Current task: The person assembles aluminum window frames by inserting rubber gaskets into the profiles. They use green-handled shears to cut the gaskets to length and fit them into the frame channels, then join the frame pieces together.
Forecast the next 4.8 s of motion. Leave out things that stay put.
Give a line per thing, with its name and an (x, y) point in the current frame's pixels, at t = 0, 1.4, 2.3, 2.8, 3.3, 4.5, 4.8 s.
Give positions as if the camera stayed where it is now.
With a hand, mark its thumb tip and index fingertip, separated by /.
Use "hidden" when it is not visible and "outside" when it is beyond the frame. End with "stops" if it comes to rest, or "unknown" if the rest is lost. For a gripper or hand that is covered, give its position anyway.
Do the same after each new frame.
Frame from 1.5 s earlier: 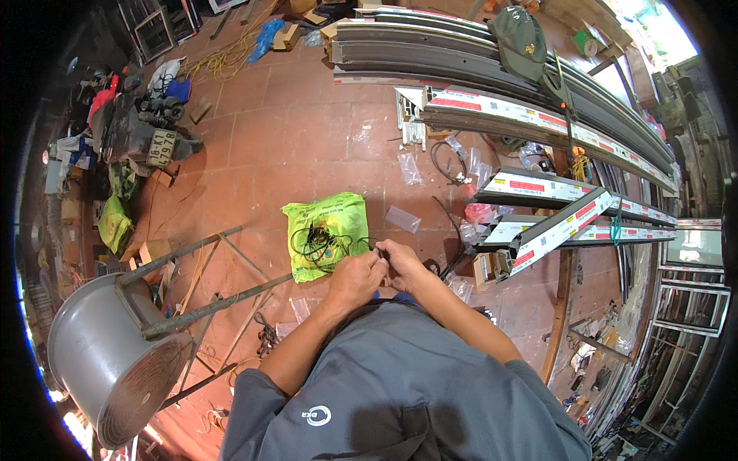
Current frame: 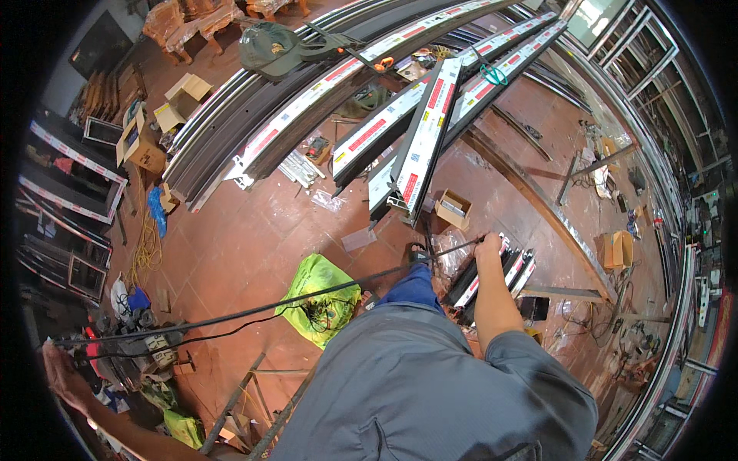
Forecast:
black rubber gasket strip: (277, 304) (403, 259) (411, 240) (409, 235) (411, 231) stops
left hand: (53, 341)/(58, 337) (396, 270)/(397, 273) (407, 247)/(404, 246) (406, 242)/(406, 245) (410, 238)/(405, 241) (405, 255)/(405, 255) (412, 246)/(410, 246)
right hand: (488, 231)/(487, 230) (422, 239)/(416, 243) (419, 219)/(417, 222) (418, 218)/(415, 222) (426, 225)/(419, 216) (446, 163)/(441, 162) (445, 158)/(443, 155)

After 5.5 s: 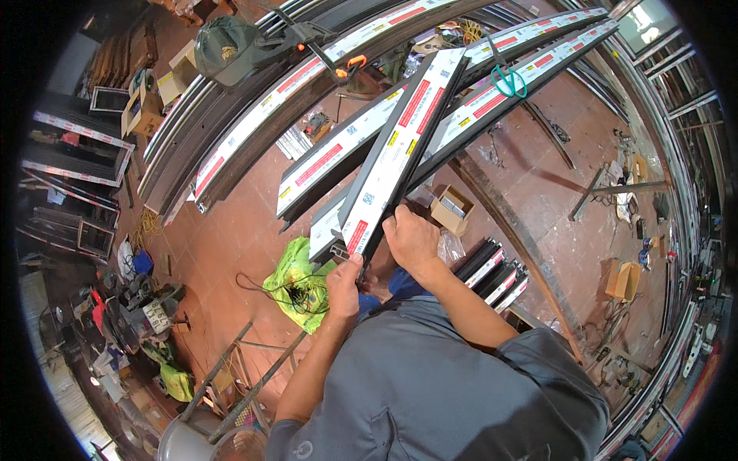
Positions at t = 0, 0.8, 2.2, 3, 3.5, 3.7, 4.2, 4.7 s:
black rubber gasket strip: (364, 260) (364, 260) (360, 268) (358, 284) (349, 280) stops
left hand: (354, 253)/(368, 265) (358, 254)/(370, 266) (354, 263)/(365, 270) (350, 293)/(354, 296) (347, 284)/(351, 290) stops
right hand: (389, 218)/(400, 223) (401, 197)/(408, 204) (468, 72)/(472, 77) (453, 73)/(466, 80) (426, 81)/(469, 79) (424, 81)/(467, 81) stops

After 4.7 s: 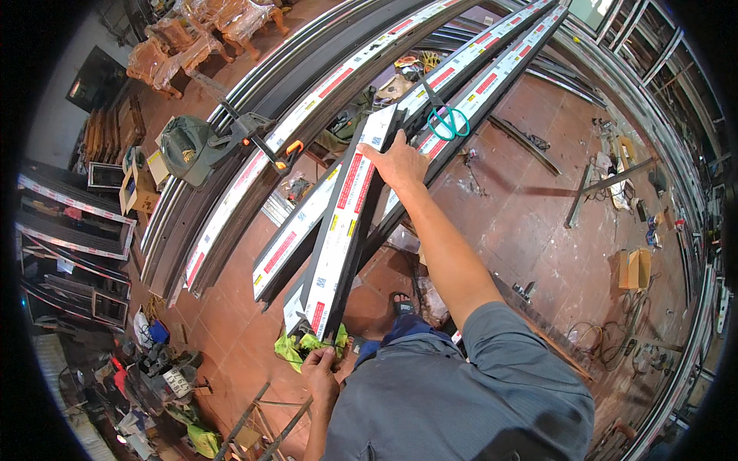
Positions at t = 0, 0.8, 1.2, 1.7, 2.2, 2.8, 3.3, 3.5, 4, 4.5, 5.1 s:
black rubber gasket strip: (329, 345) (328, 343) (327, 345) (328, 344) (328, 345) (333, 345) (334, 345) (334, 346) (334, 342) (335, 345) (345, 342)
left hand: (328, 348)/(332, 350) (329, 345)/(332, 350) (328, 352)/(329, 349) (329, 349)/(331, 352) (328, 349)/(329, 353) (335, 350)/(337, 352) (336, 350)/(339, 352) (335, 349)/(338, 354) (336, 347)/(338, 351) (337, 348)/(338, 353) (344, 348)/(345, 353)
right hand: (361, 150)/(404, 136) (360, 150)/(397, 143) (359, 150)/(401, 137) (359, 150)/(404, 133) (359, 151)/(397, 141) (358, 150)/(397, 140) (358, 151)/(397, 139) (358, 150)/(400, 136) (358, 151)/(399, 136) (374, 137)/(395, 144) (375, 141)/(383, 144)

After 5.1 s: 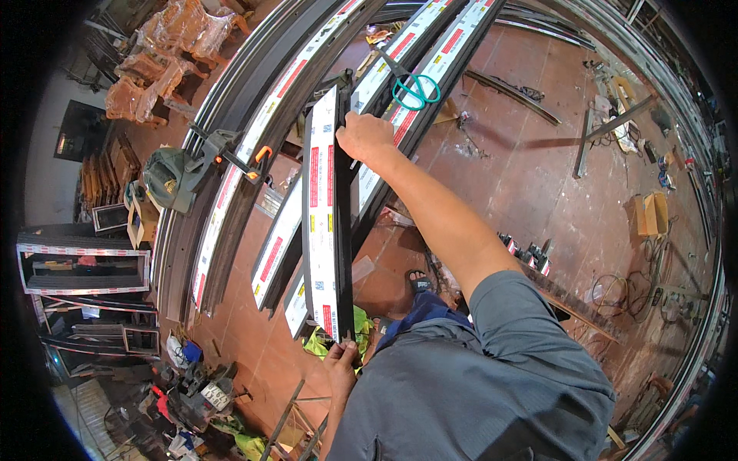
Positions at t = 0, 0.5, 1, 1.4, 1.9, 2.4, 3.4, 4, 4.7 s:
black rubber gasket strip: (348, 338) (348, 338) (349, 338) (361, 323) (370, 320) (379, 316) (376, 318) (370, 326) (338, 361)
short mitered aluminum profile: (325, 213) (325, 215) (325, 217) (342, 204) stops
green-handled shears: (409, 84) (409, 84) (409, 84) (403, 76) (427, 132) (436, 353) (416, 359) (423, 353) (386, 291)
left hand: (352, 342)/(355, 347) (352, 342)/(353, 348) (353, 341)/(357, 346) (362, 329)/(368, 329) (370, 327)/(373, 325) (378, 324)/(382, 321) (376, 326)/(378, 320) (373, 328)/(374, 323) (343, 359)/(349, 356)
right hand: (343, 128)/(354, 128) (347, 135)/(353, 134) (327, 135)/(358, 125) (386, 101)/(406, 82) (419, 141)/(427, 133) (420, 353)/(426, 336) (402, 368)/(412, 352) (414, 366)/(422, 352) (366, 302)/(397, 267)

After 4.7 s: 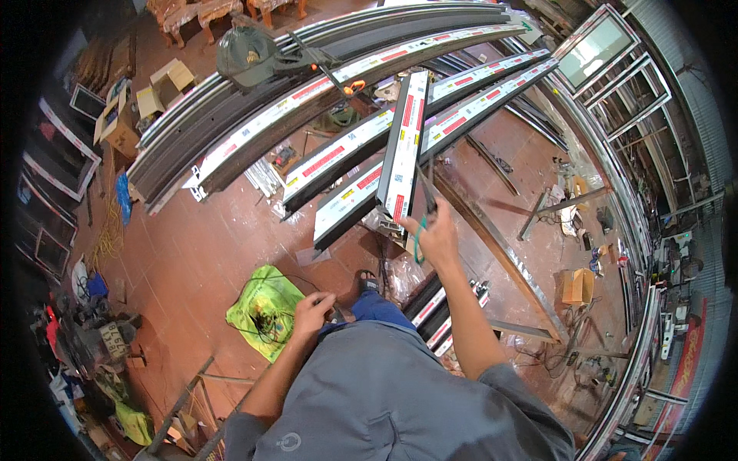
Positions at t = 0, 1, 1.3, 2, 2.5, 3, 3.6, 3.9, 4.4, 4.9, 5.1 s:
black rubber gasket strip: (323, 301) (278, 332) (285, 327) (297, 371) (283, 325) (288, 357) (296, 360) (279, 342) (221, 266) (292, 254) (309, 229)
short mitered aluminum profile: (404, 144) (416, 119) (417, 132) stops
short mitered aluminum profile: hidden hidden hidden hidden (452, 315) (454, 314) (451, 320) (446, 334) (408, 277) (339, 198) (353, 180)
green-handled shears: (424, 217) (398, 127) (295, 120) (251, 116) stops
left hand: (331, 297)/(334, 299) (288, 329)/(291, 332) (297, 321)/(299, 323) (293, 369)/(303, 374) (292, 330)/(292, 329) (288, 361)/(284, 366) (297, 366)/(294, 371) (304, 345)/(302, 349) (236, 276)/(232, 262) (322, 263)/(306, 239) (341, 234)/(321, 204)
right hand: (405, 222)/(433, 204) (379, 129)/(401, 122) (291, 136)/(309, 116) (332, 276)/(333, 269) (447, 398)/(444, 401) (430, 335)/(439, 341) (431, 340)/(449, 343) (441, 382)/(461, 371) (470, 274)/(449, 255) (362, 156)/(330, 153) (369, 146)/(342, 142)

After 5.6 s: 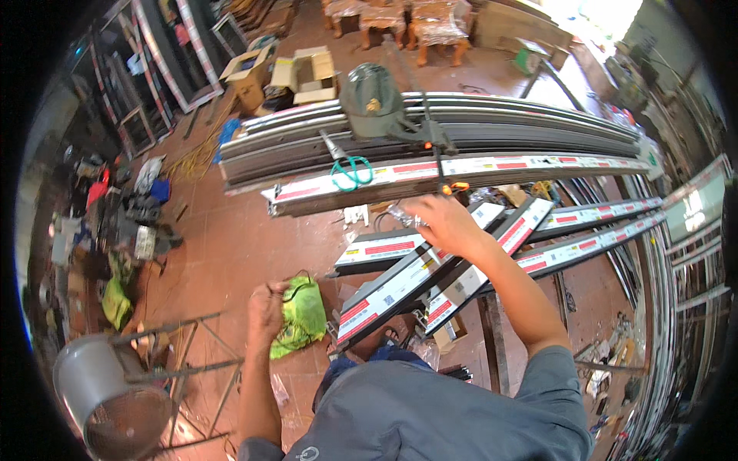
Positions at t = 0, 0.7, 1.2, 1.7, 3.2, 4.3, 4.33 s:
black rubber gasket strip: (288, 280) (168, 317) (191, 279) (248, 284) (247, 311) (255, 322) (255, 322)
green-handled shears: (346, 166) (355, 165) (330, 239) (273, 338) (272, 349) (289, 360) (290, 360)
left hand: (282, 287)/(287, 286) (156, 306)/(156, 306) (191, 274)/(190, 267) (246, 293)/(249, 286) (248, 316)/(254, 311) (252, 327)/(256, 323) (252, 327)/(256, 323)
right hand: (422, 227)/(410, 211) (366, 183)/(373, 179) (342, 275)/(327, 233) (276, 355)/(288, 326) (278, 366)/(292, 348) (286, 381)/(308, 358) (286, 381)/(309, 358)

